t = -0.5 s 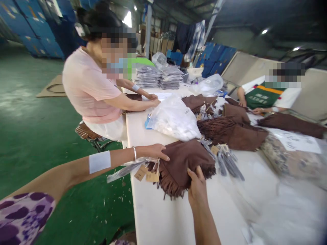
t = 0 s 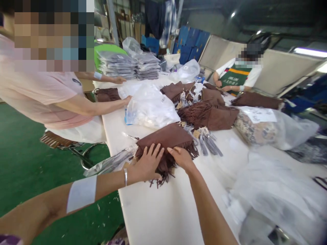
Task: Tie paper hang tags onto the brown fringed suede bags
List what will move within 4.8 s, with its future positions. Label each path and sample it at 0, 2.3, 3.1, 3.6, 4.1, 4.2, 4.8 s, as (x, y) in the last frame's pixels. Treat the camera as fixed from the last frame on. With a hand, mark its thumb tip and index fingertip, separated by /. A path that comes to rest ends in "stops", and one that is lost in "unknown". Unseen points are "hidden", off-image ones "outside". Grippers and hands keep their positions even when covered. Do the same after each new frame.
brown fringed suede bag: hidden hidden hidden (167, 239) (200, 243) (198, 235) (197, 217)

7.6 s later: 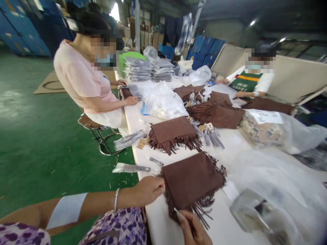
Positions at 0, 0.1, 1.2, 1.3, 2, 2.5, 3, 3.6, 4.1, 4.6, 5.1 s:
brown fringed suede bag: (193, 182) (192, 181) (187, 176) (186, 175) (185, 174) (186, 175) (186, 176) (183, 174) stops
left hand: (164, 191)/(163, 194) (159, 179)/(158, 177) (149, 174)/(147, 177) (148, 174)/(147, 177) (150, 166)/(153, 167) (151, 174)/(152, 173) (152, 173)/(152, 174) (140, 173)/(138, 173) (151, 167)/(151, 170) (151, 169)/(151, 172) (144, 172)/(152, 173)

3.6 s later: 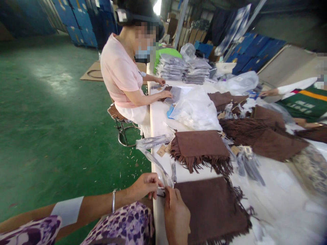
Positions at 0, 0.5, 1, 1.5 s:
left hand: (158, 188)/(156, 187) (172, 186)/(170, 188) (172, 189)/(171, 191) (164, 190)/(173, 194)
right hand: (169, 194)/(166, 190) (173, 191)/(170, 191) (178, 195)/(177, 192) (184, 207)/(183, 204)

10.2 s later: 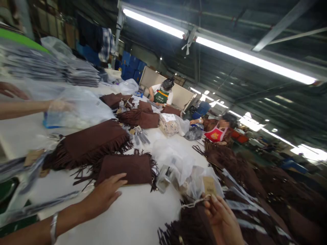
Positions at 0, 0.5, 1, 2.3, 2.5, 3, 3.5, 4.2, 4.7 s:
brown fringed suede bag: (125, 169) (125, 171) (125, 171) (116, 178) (112, 178) (109, 183) (105, 184) (103, 182) (99, 181)
brown paper hang tag with string: (209, 185) (161, 183) (122, 213) hidden hidden hidden hidden hidden hidden
left hand: (118, 192)/(129, 184) (130, 215)/(132, 219) (96, 234)/(95, 237) (57, 216)/(70, 205) (65, 213)/(64, 217) (48, 223)/(56, 220) (46, 222)/(56, 211) (39, 228)/(54, 210) (48, 202)/(50, 215)
right hand: (213, 200)/(212, 197) (160, 197)/(162, 194) (102, 231)/(110, 215) (83, 198)/(83, 202) (80, 205)/(79, 209) (75, 206)/(72, 209) (68, 211)/(68, 217) (65, 206)/(65, 213) (64, 207)/(62, 214)

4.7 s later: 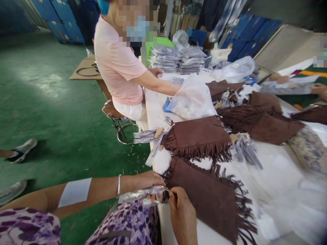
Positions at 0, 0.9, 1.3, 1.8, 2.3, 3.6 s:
brown paper hang tag with string: hidden hidden hidden (161, 212) (156, 207) hidden
left hand: (168, 185)/(165, 193) (161, 183)/(162, 185) (166, 172)/(167, 175) (169, 185)/(168, 179) (168, 184)/(166, 184) (160, 206)/(170, 205)
right hand: (172, 194)/(170, 196) (173, 197)/(170, 190) (173, 189)/(168, 184) (173, 184)/(170, 186) (174, 186)/(171, 187) (159, 204)/(156, 206)

